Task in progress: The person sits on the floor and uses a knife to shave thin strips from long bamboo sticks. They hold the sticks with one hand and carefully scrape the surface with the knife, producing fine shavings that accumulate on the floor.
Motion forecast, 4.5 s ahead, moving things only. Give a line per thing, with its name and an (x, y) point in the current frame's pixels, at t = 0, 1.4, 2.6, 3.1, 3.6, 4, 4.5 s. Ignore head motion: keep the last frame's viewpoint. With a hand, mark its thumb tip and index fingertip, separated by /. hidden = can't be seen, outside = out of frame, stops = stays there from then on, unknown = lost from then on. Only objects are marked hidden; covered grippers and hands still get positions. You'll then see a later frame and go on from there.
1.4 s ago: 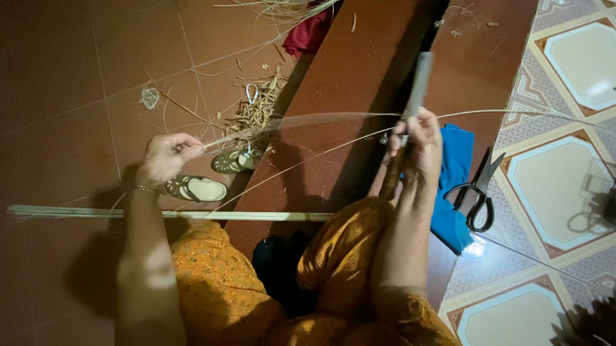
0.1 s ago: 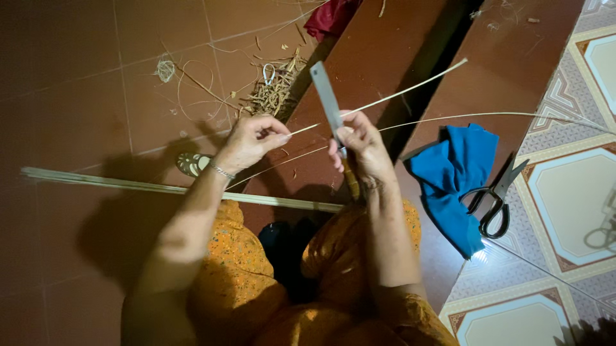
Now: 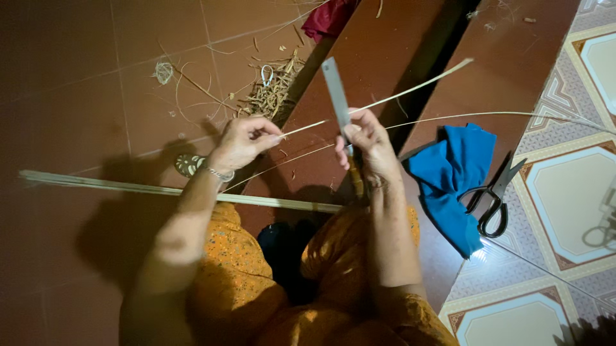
knife with wooden handle: (346, 140) (346, 142) (335, 143) (388, 129) (449, 128) (365, 132) (414, 118)
thin bamboo strip: (294, 132) (283, 142) (273, 147) (245, 149) (216, 129) (257, 125) (300, 113)
left hand: (279, 140)/(279, 136) (282, 147)/(281, 144) (285, 145)/(284, 145) (257, 144)/(259, 144) (225, 123)/(230, 125) (269, 117)/(271, 113) (258, 134)/(262, 136)
right hand: (348, 125)/(345, 118) (348, 125)/(348, 117) (336, 129)/(338, 121) (391, 117)/(394, 111) (466, 116)/(463, 117) (363, 124)/(361, 102) (417, 110)/(420, 97)

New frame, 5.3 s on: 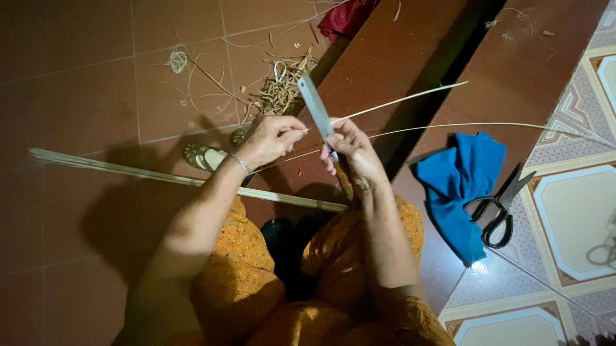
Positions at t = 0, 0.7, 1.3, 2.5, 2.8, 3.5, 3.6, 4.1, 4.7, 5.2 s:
knife with wooden handle: (329, 146) (383, 130) (342, 137) (366, 130) (392, 127) (360, 132) (345, 136) (326, 143) (392, 127) (348, 138)
thin bamboo strip: (303, 131) (323, 115) (310, 124) (268, 124) (252, 123) (267, 120) (275, 127) (289, 136) (262, 124) (276, 128)
left hand: (301, 135)/(303, 138) (256, 126)/(258, 123) (295, 132)/(296, 131) (278, 124)/(279, 126) (265, 123)/(267, 123) (279, 120)/(281, 118) (288, 124)/(290, 122) (308, 132)/(310, 128) (281, 121)/(285, 117) (302, 124)/(303, 120)
right hand: (329, 136)/(326, 127) (386, 117)/(389, 111) (342, 127)/(342, 118) (367, 122)/(371, 113) (392, 118)/(394, 110) (363, 124)/(361, 106) (347, 128)/(343, 111) (329, 134)/(325, 124) (398, 118)/(398, 113) (345, 132)/(343, 115)

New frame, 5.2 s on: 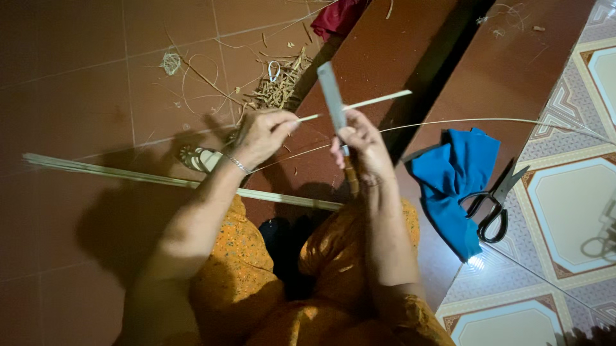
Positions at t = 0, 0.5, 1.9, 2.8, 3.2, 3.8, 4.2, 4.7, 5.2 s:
knife with wooden handle: (342, 136) (446, 125) (306, 152) (346, 128) (304, 148) (362, 126) (304, 146) (372, 125) (427, 128)
thin bamboo strip: (269, 128) (315, 108) (333, 98) (315, 112) (304, 123) (307, 113) (282, 132) (251, 125) (223, 121)
left hand: (296, 123)/(297, 119) (236, 128)/(243, 130) (287, 139)/(292, 139) (219, 136)/(224, 130) (286, 136)/(285, 134) (215, 134)/(219, 131) (281, 135)/(280, 132) (247, 129)/(250, 127) (221, 123)/(223, 118)
right hand: (339, 130)/(337, 113) (457, 116)/(460, 102) (304, 142)/(300, 132) (345, 119)/(347, 107) (304, 138)/(302, 126) (364, 115)/(367, 104) (306, 137)/(305, 126) (374, 115)/(377, 103) (440, 116)/(440, 108)

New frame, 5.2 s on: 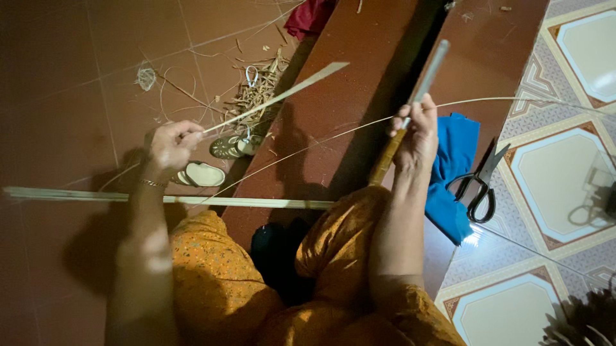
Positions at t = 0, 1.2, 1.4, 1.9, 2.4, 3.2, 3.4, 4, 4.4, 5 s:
knife with wooden handle: (408, 117) (420, 132) (416, 131) (418, 133) (417, 131) (405, 130) (401, 127) (397, 129) (377, 132) (310, 196)
thin bamboo strip: (204, 132) (394, 74) stops
thin bamboo strip: (380, 120) (380, 120) (480, 83) (503, 68) (394, 62) (201, 114) (220, 120) (113, 163) (91, 200) (324, 216)
left hand: (202, 134)/(204, 129) (390, 108)/(388, 99) (365, 130)/(360, 114) (354, 112)/(356, 111) (325, 84)/(326, 85) (202, 111)/(201, 105) (234, 104)/(240, 105) (119, 151)/(124, 156) (103, 177)/(105, 180) (263, 193)/(265, 185)
right hand: (419, 104)/(418, 96) (438, 124)/(437, 116) (434, 122)/(432, 115) (437, 124)/(435, 118) (434, 122)/(433, 116) (420, 116)/(413, 118) (413, 116)/(408, 118) (406, 115)/(402, 117) (384, 115)/(378, 111) (307, 194)/(300, 171)

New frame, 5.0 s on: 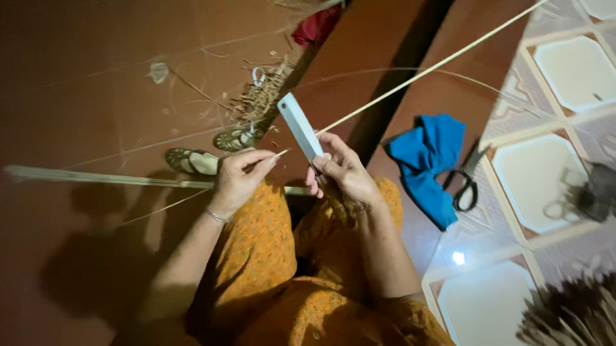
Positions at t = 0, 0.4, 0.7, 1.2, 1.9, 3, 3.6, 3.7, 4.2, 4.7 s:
knife with wooden handle: (317, 161) (331, 202) (350, 204) (387, 194) (338, 208) (349, 202) (376, 198) (386, 195) (443, 194) (403, 187)
thin bamboo strip: (342, 120) (335, 184) (344, 195) (291, 210) (358, 198) (330, 197) (296, 198) (292, 197) (288, 185) (350, 176)
left hand: (274, 159)/(275, 153) (311, 189)/(309, 187) (300, 203)/(303, 198) (259, 204)/(261, 200) (313, 198)/(308, 200) (303, 198)/(307, 197) (281, 199)/(284, 198) (276, 200)/(277, 199) (284, 182)/(284, 182) (292, 166)/(306, 171)
right hand: (315, 157)/(309, 139) (329, 199)/(329, 186) (350, 201)/(351, 188) (389, 188)/(387, 178) (336, 206)/(337, 197) (347, 200)/(349, 193) (377, 194)/(377, 185) (387, 191)/(390, 185) (447, 184)/(449, 179) (405, 182)/(404, 162)

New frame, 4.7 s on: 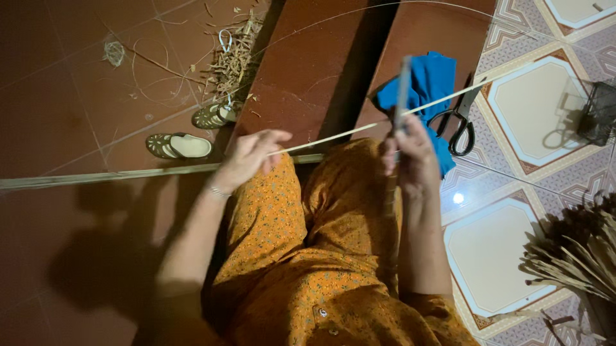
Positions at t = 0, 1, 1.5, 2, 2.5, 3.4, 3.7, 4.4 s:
knife with wooden handle: (396, 139) (374, 142) (367, 141) (369, 139) (365, 137) (351, 136) (395, 118) (314, 169)
thin bamboo strip: (332, 137) (352, 126) (373, 108) (372, 109) (370, 105) (361, 104) (365, 123) (329, 142)
left hand: (274, 135)/(291, 138) (282, 147)/(291, 151) (309, 152)/(323, 160) (303, 145)/(299, 149) (304, 164)/(326, 154) (292, 162)/(297, 154) (264, 188)/(270, 188) (289, 165)/(289, 164)
right hand: (397, 133)/(394, 112) (375, 138)/(369, 113) (369, 138)/(364, 114) (371, 137)/(365, 113) (368, 135)/(362, 111) (349, 130)/(352, 107) (396, 109)/(402, 87) (311, 163)/(307, 151)

